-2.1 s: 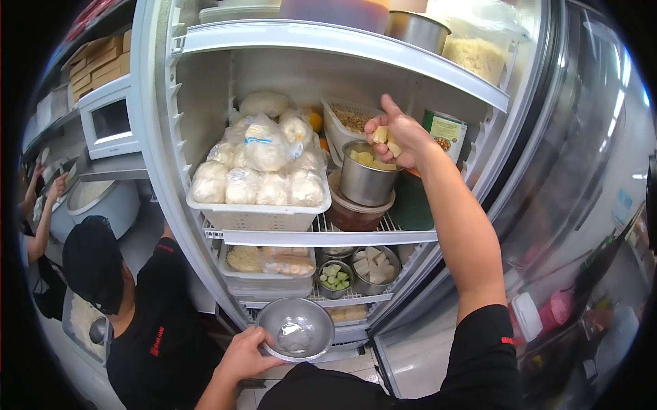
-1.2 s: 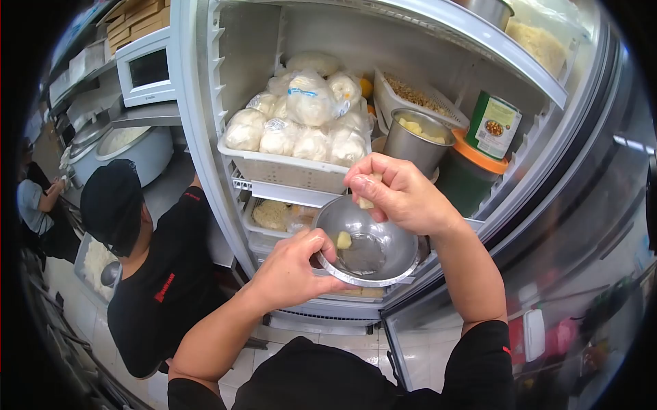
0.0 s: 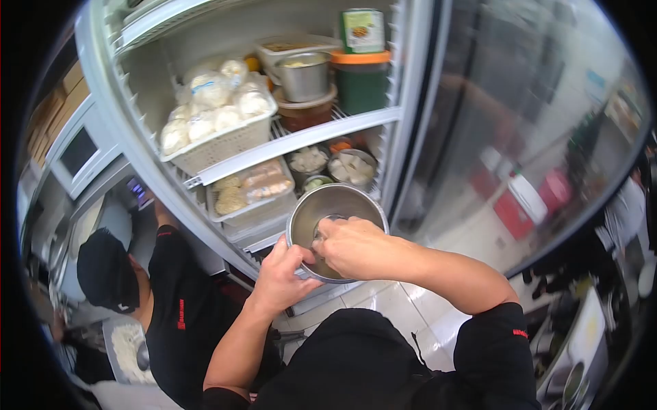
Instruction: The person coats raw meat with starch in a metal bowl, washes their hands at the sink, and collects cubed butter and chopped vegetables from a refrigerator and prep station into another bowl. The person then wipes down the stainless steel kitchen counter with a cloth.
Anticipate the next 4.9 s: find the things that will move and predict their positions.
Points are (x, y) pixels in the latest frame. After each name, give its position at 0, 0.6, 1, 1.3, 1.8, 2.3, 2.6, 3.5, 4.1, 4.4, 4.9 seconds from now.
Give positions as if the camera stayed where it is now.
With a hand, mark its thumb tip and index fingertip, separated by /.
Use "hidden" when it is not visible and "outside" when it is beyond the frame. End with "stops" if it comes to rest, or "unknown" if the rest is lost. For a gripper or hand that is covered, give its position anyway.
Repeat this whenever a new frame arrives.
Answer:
small steel mixing bowl: (336, 228) (375, 300) (378, 317) (374, 332) (431, 339) outside outside outside (583, 374) hidden hidden
yellow butter cubes: (332, 256) (372, 310) (380, 327) (377, 342) (428, 350) outside outside outside (579, 377) hidden hidden
glass refrigerator door: (518, 133) (518, 133) (529, 147) (515, 127) (539, 160) (541, 322) (367, 177) (367, 177) hidden hidden hidden
left hand: (324, 278)/(309, 260) (357, 334)/(345, 323) (375, 345)/(358, 340) (379, 360)/(360, 357) (413, 374)/(401, 360) outside outside outside (576, 370)/(583, 365) unknown
right hand: (335, 260)/(331, 253) (489, 343)/(489, 320) (578, 204)/(576, 212) (584, 177)/(577, 178) (586, 232)/(585, 230) (472, 390)/(507, 382) outside unknown

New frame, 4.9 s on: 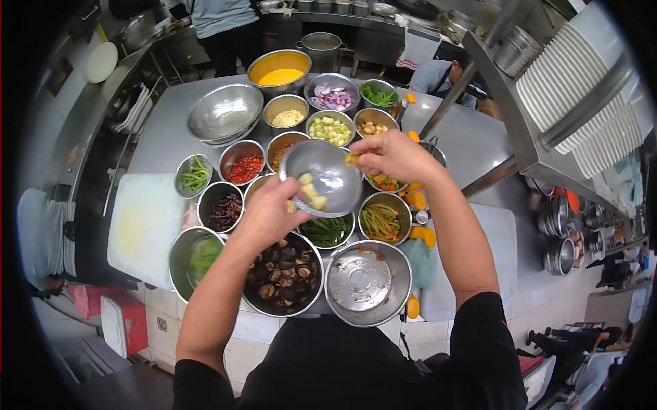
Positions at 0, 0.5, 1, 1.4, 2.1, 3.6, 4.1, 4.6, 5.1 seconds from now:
small steel mixing bowl: (320, 178) (329, 188) (260, 223) (277, 192) (259, 187) (278, 205) (203, 226) (214, 231) (223, 234)
yellow butter cubes: (311, 192) (323, 198) (262, 234) (275, 207) (262, 198) (276, 216) (209, 235) (222, 241) (230, 243)
orange and green vegetable pieces: (353, 159) (337, 195) (275, 228) (287, 202) (274, 188) (293, 202) (221, 217) (234, 223) (242, 227)
pinch of red onion pieces: hidden hidden hidden hidden hidden (281, 210) (210, 229) (224, 236) (231, 239)
left hand: (308, 216)/(294, 198) (313, 230)/(301, 213) (255, 267)/(239, 254) (275, 232)/(257, 216) (259, 223)/(242, 212) (274, 247)/(258, 233) (215, 266)/(197, 260) (221, 272)/(206, 267) (228, 274)/(213, 269)
right hand: (362, 158)/(356, 151) (366, 141)/(364, 136) (368, 133)/(366, 132) (347, 118)/(343, 114) (320, 132)/(318, 125) (283, 177)/(274, 166) (336, 194)/(334, 171) (331, 192)/(324, 172) (335, 173)/(333, 160)

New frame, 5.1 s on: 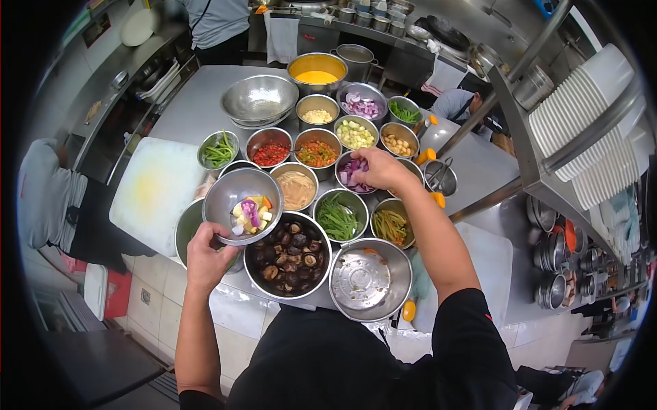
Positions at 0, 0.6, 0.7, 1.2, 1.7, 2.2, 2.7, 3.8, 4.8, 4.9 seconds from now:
small steel mixing bowl: (242, 206) (247, 203) (249, 203) (251, 200) (303, 182) (311, 182) (248, 177) (160, 181) (169, 200) (181, 191)
yellow butter cubes: (247, 216) (252, 212) (254, 213) (256, 209) (300, 192) (310, 191) (248, 187) (164, 187) (172, 209) (182, 202)
orange and green vegetable pieces: (263, 203) (268, 199) (270, 200) (272, 196) (318, 183) hidden hidden hidden hidden hidden
pinch of red onion pieces: (249, 212) (255, 208) (256, 209) (259, 205) (305, 189) (313, 183) (247, 177) (157, 181) (167, 199) (179, 193)
pinch of red onion pieces: hidden hidden (349, 170) (364, 154) (347, 144) (320, 166) (253, 160) (157, 165) (171, 186) (183, 181)
pinch of dried chilies: hidden hidden hidden hidden hidden hidden hidden hidden (216, 150) (170, 197)
left hand: (239, 246)/(225, 237) (240, 243)/(228, 235) (240, 242)/(229, 235) (243, 240)/(232, 230) (291, 220)/(280, 204) (295, 223)/(286, 208) (241, 222)/(230, 208) (169, 223)/(157, 216) (174, 236)/(163, 228) (181, 230)/(170, 220)
right hand: (357, 172)/(357, 160) (353, 180)/(350, 169) (353, 179)/(348, 171) (367, 163)/(365, 155) (352, 153)/(345, 145) (355, 149)/(354, 142) (310, 159)/(314, 152) (294, 171)/(293, 163) (219, 159)/(219, 150) (204, 156)/(204, 145)

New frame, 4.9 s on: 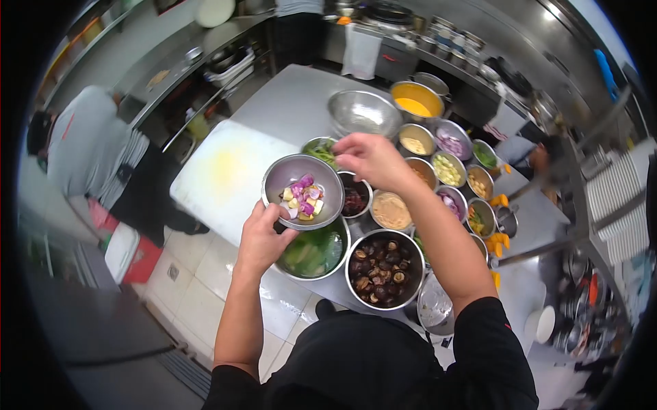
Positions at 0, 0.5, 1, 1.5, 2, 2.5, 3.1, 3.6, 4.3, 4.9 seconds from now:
small steel mixing bowl: (303, 192) (421, 219) (536, 304) (523, 243) (523, 247) (523, 247) (523, 247) (523, 247) hidden hidden
yellow butter cubes: (301, 203) (420, 232) (531, 314) hidden hidden hidden hidden hidden hidden hidden
pinch of red onion pieces: (306, 181) (436, 215) (541, 306) hidden hidden hidden hidden hidden hidden hidden
pinch of dried chilies: (286, 195) (415, 216) (531, 303) hidden hidden hidden hidden hidden hidden hidden
white paper tub: (540, 324) (540, 324) (543, 323) (541, 264) (546, 257) stops
left hand: (292, 230)/(283, 218) (391, 249)/(389, 235) (520, 313)/(524, 302) (519, 259)/(513, 251) (536, 298)/(531, 277) (551, 326)/(549, 311) (548, 387)/(550, 379) (596, 341)/(599, 331) unknown
right hand: (342, 164)/(337, 153) (515, 261)/(529, 240) (534, 343)/(543, 338) (540, 284)/(545, 281) (548, 283)/(550, 280) (543, 360)/(542, 362) outside (573, 387)/(576, 385) unknown

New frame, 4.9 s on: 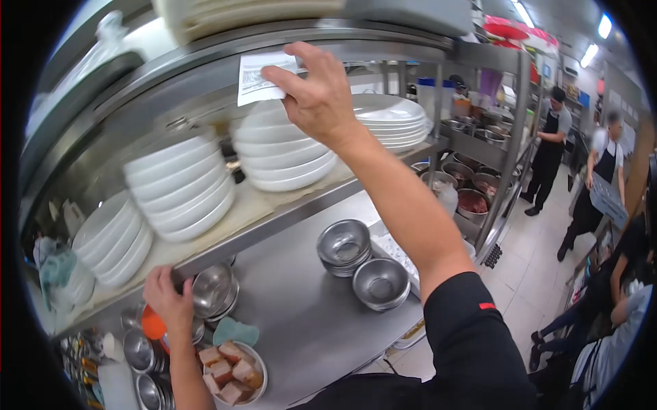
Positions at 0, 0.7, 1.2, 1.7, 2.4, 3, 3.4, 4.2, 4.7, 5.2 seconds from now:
teal wiping cloth: (235, 332) (235, 332) (235, 332) (233, 332) (256, 294) (311, 271) (327, 350) (285, 356) (275, 358) (277, 358)
left hand: (184, 284)/(166, 267) (180, 280)/(169, 255) (180, 275)/(171, 253) (176, 274)/(168, 255) (178, 277)/(170, 253) (174, 278)/(167, 254) (181, 282)/(166, 258) outside outside outside
right hand: (293, 86)/(267, 73) (401, 83)/(399, 79) (401, 108)/(405, 116) (235, 328)/(228, 327) (260, 307)/(254, 291) (294, 283)/(298, 278) (328, 367)/(328, 360) (279, 370)/(272, 358) (284, 378)/(275, 367) outside

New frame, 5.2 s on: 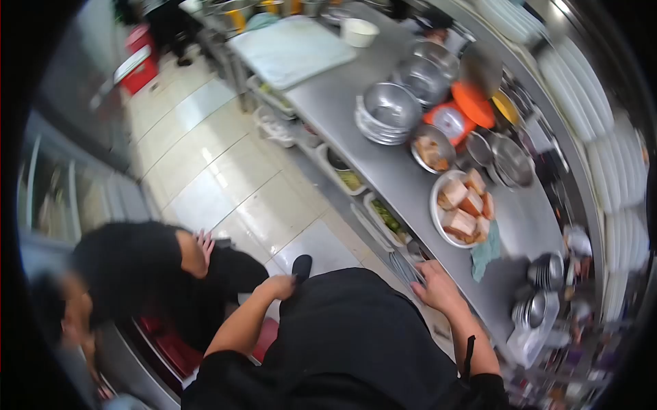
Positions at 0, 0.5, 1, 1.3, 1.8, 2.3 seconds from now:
left hand: (295, 292)/(292, 283) (337, 279)/(338, 275) (425, 324)/(427, 321) (428, 348)/(429, 347) (425, 356)/(427, 352) (440, 337)/(441, 332)
right hand: (414, 285)/(417, 271) (404, 330)/(411, 326) (396, 366)/(397, 368) (388, 377)/(385, 380) (403, 391)/(400, 392) (445, 396)/(441, 397)

